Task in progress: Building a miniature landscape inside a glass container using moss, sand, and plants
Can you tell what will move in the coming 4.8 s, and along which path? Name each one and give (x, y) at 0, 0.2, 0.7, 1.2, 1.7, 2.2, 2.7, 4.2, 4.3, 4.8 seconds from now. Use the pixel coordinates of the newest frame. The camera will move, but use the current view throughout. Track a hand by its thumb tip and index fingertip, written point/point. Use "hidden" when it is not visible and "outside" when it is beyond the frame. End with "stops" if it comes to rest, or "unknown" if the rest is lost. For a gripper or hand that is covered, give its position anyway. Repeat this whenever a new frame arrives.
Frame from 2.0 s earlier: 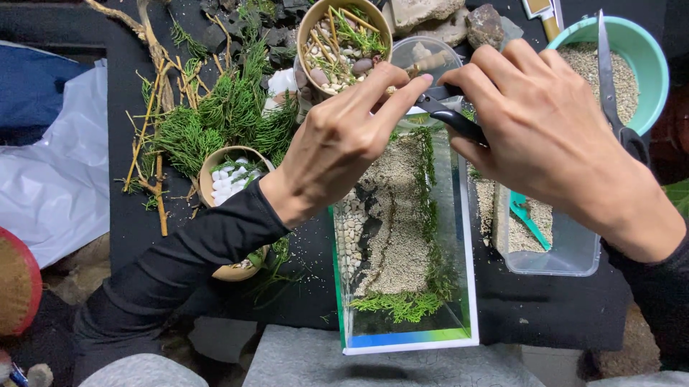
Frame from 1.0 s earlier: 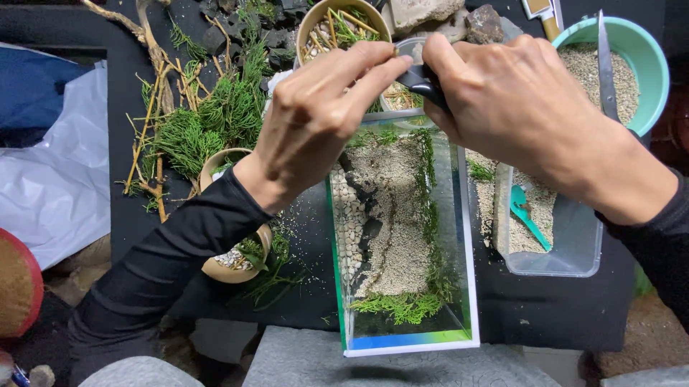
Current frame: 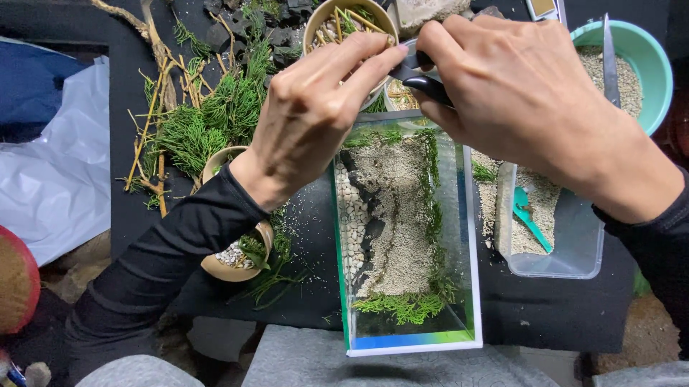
black-handled cutting pliers: (420, 77) (420, 77) (415, 70) (526, 31) (667, 87) (651, 90) (624, 94) stops
curved metal tweezers: hidden hidden hidden hidden (571, 97) (571, 97) (571, 97) (616, 109) (592, 117) (466, 153)
short tan twig: (392, 41) (392, 41) (389, 39) hidden hidden hidden hidden hidden hidden (416, 140)
left hand: (376, 63)/(398, 43) (378, 63)/(398, 44) (376, 59)/(396, 41) (256, 47)/(258, 25) (316, 52)/(319, 56) (397, 120)/(410, 113) (395, 124)/(428, 111) (378, 123)/(404, 106) (373, 121)/(413, 102) (382, 129)/(422, 109)
right hand: (421, 99)/(448, 56) (422, 101)/(446, 51) (420, 83)/(448, 58) (515, 56)/(543, 15) (638, 90)/(673, 68) (620, 91)/(640, 65) (580, 91)/(587, 82) (583, 100)/(598, 85) (540, 132)/(548, 115) (454, 164)/(451, 141)

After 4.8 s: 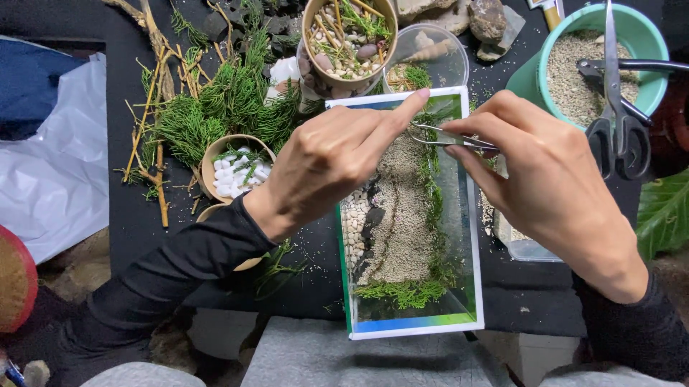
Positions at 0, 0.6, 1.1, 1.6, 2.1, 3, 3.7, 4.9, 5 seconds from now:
rectangular glass tank: (405, 213) (405, 213) (403, 213) (409, 210) (418, 207) stops
curved metal tweezers: (463, 140) (470, 142) (411, 307) (476, 294) hidden hidden hidden hidden hidden
short tan twig: (413, 125) (409, 121) (379, 297) (456, 295) hidden hidden hidden hidden hidden
left hand: (379, 115)/(418, 93) (396, 125)/(401, 88) (377, 113)/(347, 106) (349, 125)/(314, 134) (351, 134)/(333, 105) (341, 128)/(328, 120) (342, 126)/(330, 117) stops
right hand: (451, 149)/(447, 127) (462, 151)/(459, 134) (411, 292)/(412, 292) (471, 285)/(483, 278) (418, 203)/(413, 191) (380, 159)/(394, 165) (371, 163)/(383, 165) (373, 167)/(379, 174) (373, 167)/(379, 175)

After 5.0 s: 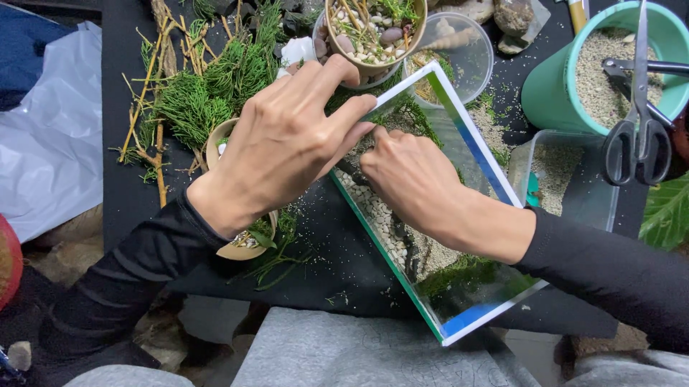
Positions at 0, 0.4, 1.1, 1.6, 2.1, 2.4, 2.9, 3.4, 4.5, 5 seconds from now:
curved metal tweezers: hidden hidden (461, 151) outside (547, 138) (594, 241) (596, 234) (599, 235) (546, 178) (454, 74)
small brown twig: hidden hidden hidden hidden hidden hidden hidden hidden outside (416, 74)
left hand: (368, 115)/(358, 102) (367, 113)/(360, 99) (368, 118)/(355, 96) (367, 119)/(365, 98) (213, 47)/(199, 21) (190, 65)/(170, 46) (192, 75)/(182, 66) (207, 62)/(185, 56) (221, 3)/outside (386, 72)/(411, 42)
right hand: (386, 159)/(391, 167) (393, 159)/(391, 164) (490, 161)/(468, 138) (475, 3)/outside (530, 143)/(530, 123) (571, 224)/(569, 217) (568, 205)/(566, 207) (572, 209)/(570, 214) (522, 173)/(511, 166) (412, 82)/(421, 71)

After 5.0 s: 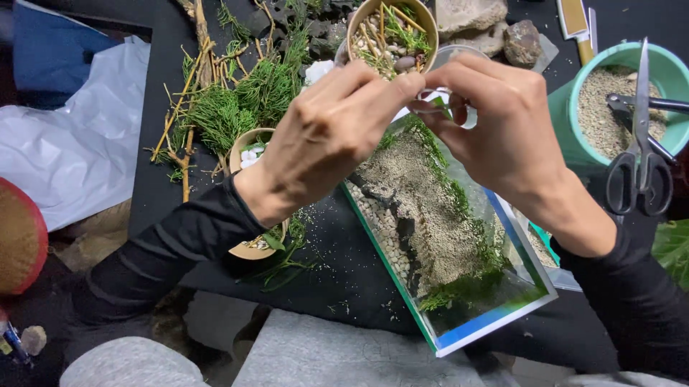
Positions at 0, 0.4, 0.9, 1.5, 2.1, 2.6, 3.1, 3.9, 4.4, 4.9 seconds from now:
curved metal tweezers: (452, 99) (471, 113) (462, 125) (490, 160) (470, 154) (454, 149) hidden hidden hidden hidden
small brown twig: (418, 97) (422, 110) (414, 139) (417, 141) (420, 143) (418, 139) hidden hidden hidden hidden
left hand: (391, 94)/(413, 70) (414, 130)/(389, 110) (414, 133)/(391, 136) (400, 121)/(401, 115) (402, 129)/(391, 129) (400, 132)/(389, 132) (381, 145)/(371, 121) (361, 182)/(354, 165) (365, 181)/(336, 186) (382, 176)/(353, 181)
right hand: (415, 104)/(422, 94) (430, 123)/(433, 118) (419, 148)/(425, 135) (473, 165)/(463, 147) (463, 159)/(450, 135) (457, 157)/(444, 140) (429, 185)/(418, 172) (410, 178)/(410, 179) (410, 179)/(410, 177) (407, 178)/(410, 183)

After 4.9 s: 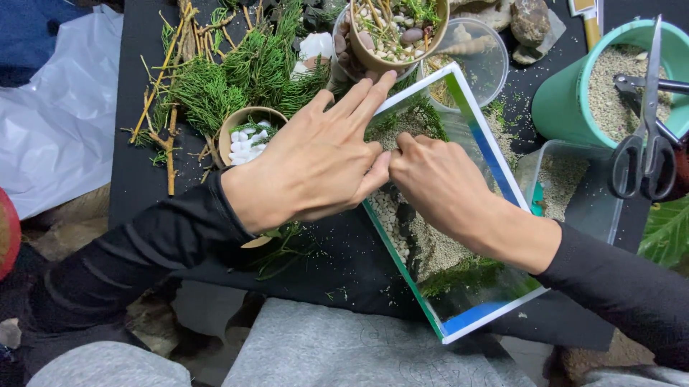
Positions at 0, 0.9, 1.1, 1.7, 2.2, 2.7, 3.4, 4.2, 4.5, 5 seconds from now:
left hand: (393, 159)/(359, 164) (359, 129)/(356, 139) (359, 129)/(357, 142) (381, 159)/(377, 161) (377, 157)/(380, 171) (373, 157)/(369, 169) (372, 163)/(372, 167) (387, 129)/(393, 125) (368, 96)/(363, 108) (351, 105)/(358, 116)
right hand: (413, 161)/(415, 167) (423, 164)/(418, 164) (430, 173)/(423, 174) (431, 170)/(429, 180) (434, 169)/(430, 174) (425, 158)/(409, 157) (417, 160)/(406, 166) (437, 164)/(422, 160) (410, 150)/(394, 140) (402, 160)/(389, 154)

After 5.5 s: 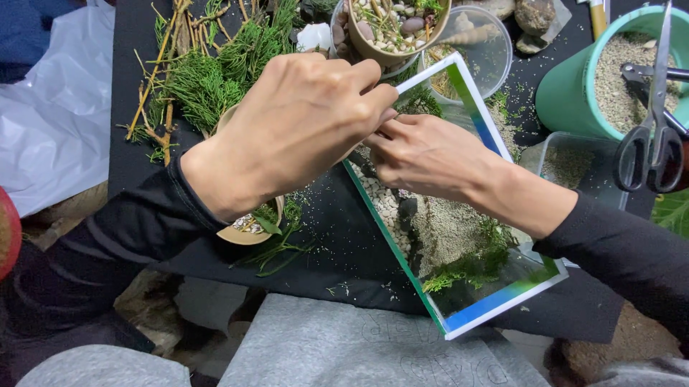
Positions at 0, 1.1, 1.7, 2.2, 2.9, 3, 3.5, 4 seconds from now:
left hand: (353, 94)/(358, 108) (362, 92)/(355, 107) (380, 101)/(362, 114) (367, 97)/(359, 115) (370, 98)/(356, 115) (372, 98)/(357, 115) (377, 101)/(359, 115) (384, 106)/(359, 115)
right hand: (400, 154)/(390, 150) (418, 149)/(399, 136) (428, 155)/(417, 143) (423, 155)/(418, 148) (423, 154)/(418, 137) (425, 158)/(416, 140) (421, 160)/(411, 139) (435, 160)/(426, 147)

